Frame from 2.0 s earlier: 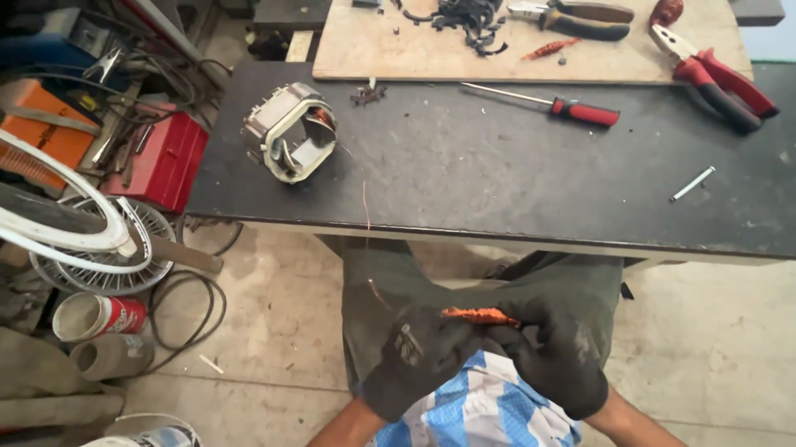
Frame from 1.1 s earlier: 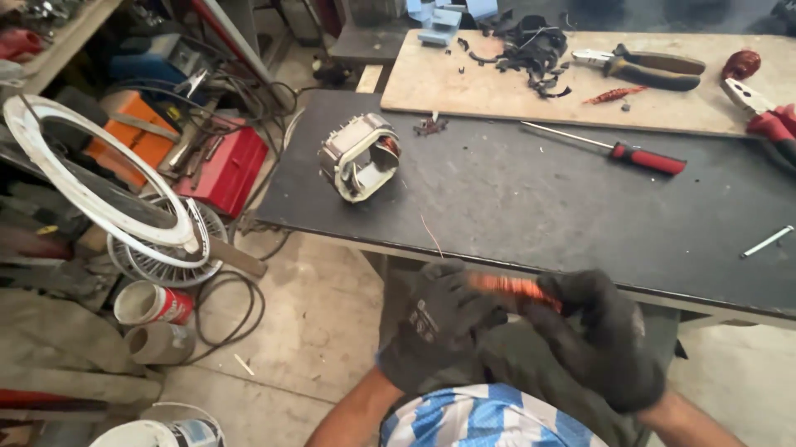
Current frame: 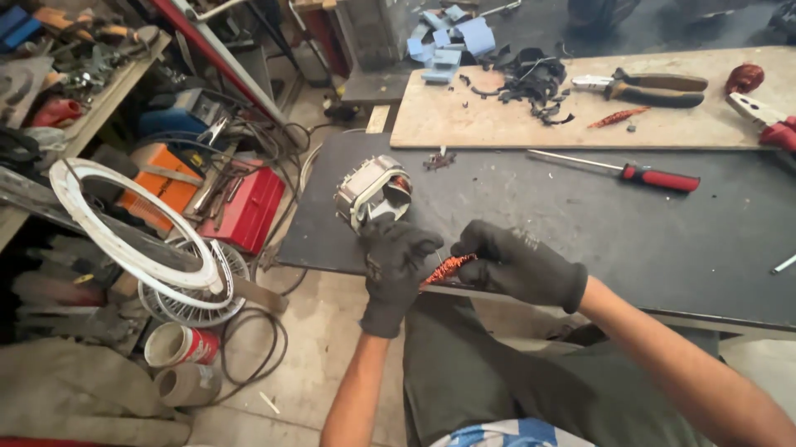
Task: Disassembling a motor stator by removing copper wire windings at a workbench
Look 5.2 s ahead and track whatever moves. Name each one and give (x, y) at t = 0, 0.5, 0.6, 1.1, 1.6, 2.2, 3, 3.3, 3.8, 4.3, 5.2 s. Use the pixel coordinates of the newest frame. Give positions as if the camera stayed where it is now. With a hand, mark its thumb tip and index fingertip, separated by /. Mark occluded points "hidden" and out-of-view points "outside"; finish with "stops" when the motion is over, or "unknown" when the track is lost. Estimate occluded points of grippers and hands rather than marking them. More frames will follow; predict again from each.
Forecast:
motor stator: (374, 195) (374, 195) (374, 195) (374, 195) (377, 194) (431, 222) (460, 234) (458, 236) (458, 233) (455, 234) (454, 239)
wound copper wire bundle: (449, 267) (442, 252) (441, 257) (430, 259) hidden hidden (543, 306) (488, 293) (545, 362) (503, 377) (444, 399)
left hand: (435, 241)/(438, 235) (433, 235)/(435, 226) (430, 244)/(435, 228) (407, 266)/(413, 248) (394, 194)/(351, 157) (442, 220)/(427, 176) (499, 244)/(462, 193) (471, 229)/(463, 188) (469, 215)/(452, 204) (471, 220)/(463, 201) (460, 233)/(478, 239)
right hand: (457, 271)/(464, 255) (449, 255)/(458, 241) (451, 255)/(456, 244) (438, 273)/(439, 237) (424, 264)/(408, 247) (471, 307)/(476, 316) (526, 294)/(523, 274) (486, 293)/(476, 261) (514, 342)/(512, 327) unknown

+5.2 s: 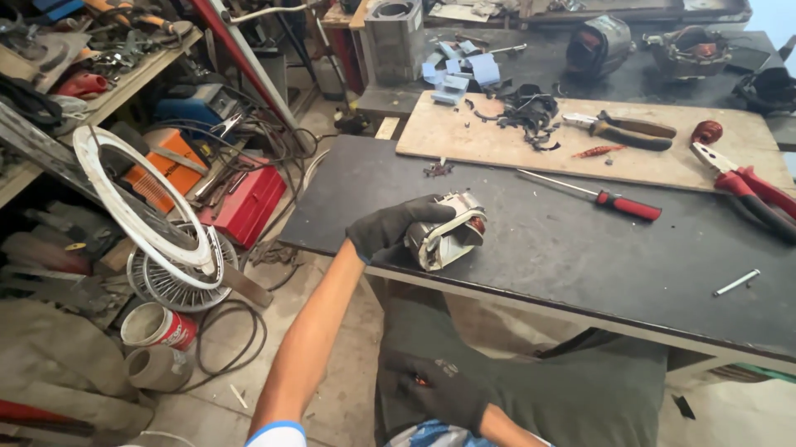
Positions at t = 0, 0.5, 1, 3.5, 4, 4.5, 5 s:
motor stator: (448, 230) (448, 232) (447, 233) (450, 226) (456, 232) (465, 229) (456, 235)
wound copper wire bundle: (420, 381) (476, 396) (482, 392) hidden hidden hidden (478, 301)
left hand: (454, 215)/(469, 225) (450, 207)/(462, 216) (443, 200)/(448, 201) (453, 207)/(437, 208) (463, 215)/(443, 216) (462, 232)/(436, 203) (415, 219)/(424, 202)
right hand: (405, 381)/(392, 366) (459, 388)/(441, 371) (465, 387)/(444, 370) unknown

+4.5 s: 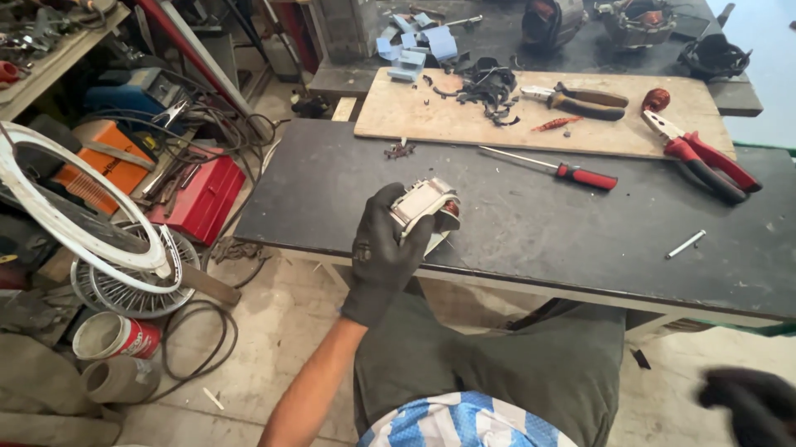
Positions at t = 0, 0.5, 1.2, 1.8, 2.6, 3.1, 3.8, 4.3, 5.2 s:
wound copper wire bundle: hidden (445, 287) (438, 264) (485, 302) (491, 248) (544, 346) (399, 330) (454, 276) (440, 254)
left hand: (424, 218)/(395, 189) (375, 207)/(383, 189) (385, 184)/(410, 187) (389, 211)/(396, 204) (394, 209)/(404, 210) (394, 208)/(401, 217) (397, 198)/(422, 185) (399, 195)/(419, 181) (400, 196)/(412, 188)
right hand: (693, 375)/(678, 357) (423, 286)/(434, 234) (406, 264)/(405, 245) (453, 296)/(447, 293) (460, 244)/(451, 248) (521, 338)/(515, 306) (392, 330)/(377, 311) (435, 269)/(425, 245) (410, 258)/(405, 236)

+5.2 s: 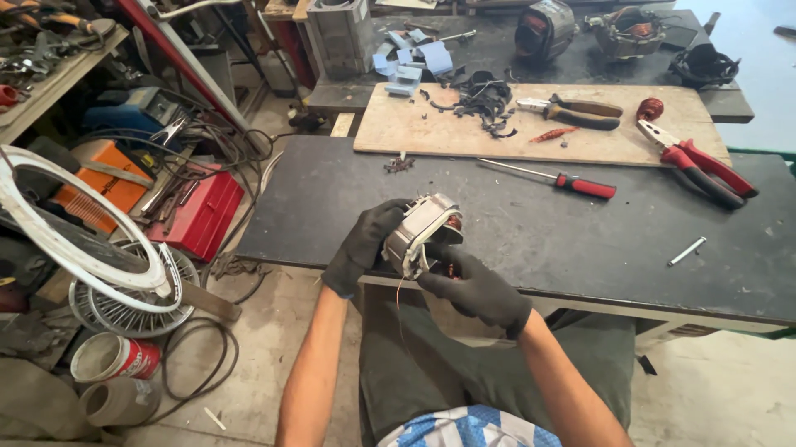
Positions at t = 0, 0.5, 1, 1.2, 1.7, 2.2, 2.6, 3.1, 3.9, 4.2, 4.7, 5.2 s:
wound copper wire bundle: (450, 269) (464, 287) (467, 262) (468, 251) (485, 275) (480, 295) (491, 390) (377, 348) (497, 342) (499, 312) (501, 279) (563, 307)
left hand: (408, 211)/(418, 202) (406, 210)/(414, 227) (403, 211)/(413, 205) (399, 216)/(409, 225) (402, 215)/(403, 238) (400, 214)/(391, 234) (403, 216)/(408, 221) (406, 208)/(427, 200) (401, 208)/(420, 199) (405, 210)/(419, 195) (403, 208)/(417, 201) (405, 209)/(424, 199)
right hand: (421, 275)/(415, 251) (449, 242)/(426, 234) (443, 239)/(435, 245) (430, 243)/(436, 250) (445, 279)/(438, 255) (455, 282)/(438, 272) (472, 375)/(454, 366) (352, 354)/(343, 368) (469, 331)/(474, 297) (468, 300)/(471, 268) (471, 256)/(470, 244) (529, 285)/(517, 282)

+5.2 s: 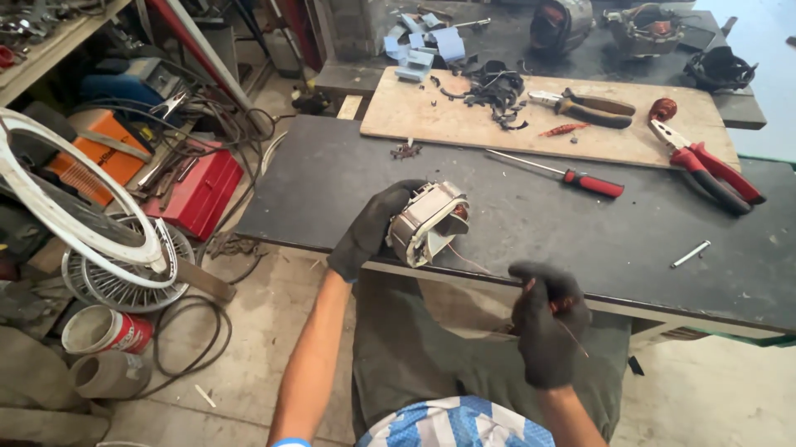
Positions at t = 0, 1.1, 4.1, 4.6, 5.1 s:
motor stator: (429, 223) (424, 225) (352, 125) (346, 131) (346, 131)
wound copper wire bundle: (562, 303) (590, 297) hidden hidden (497, 353)
left hand: (408, 197)/(428, 188) (407, 209)/(426, 194) (363, 115)/(344, 89) (392, 270)/(379, 269) (387, 329)/(384, 340)
right hand: (530, 279)/(518, 276) (567, 275)/(560, 287) unknown

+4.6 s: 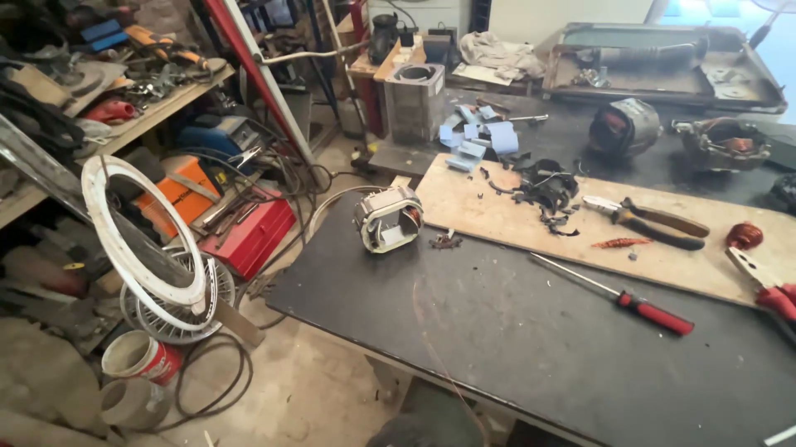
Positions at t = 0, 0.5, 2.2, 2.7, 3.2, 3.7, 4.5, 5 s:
left hand: (417, 366)/(402, 364) outside outside outside outside outside outside outside

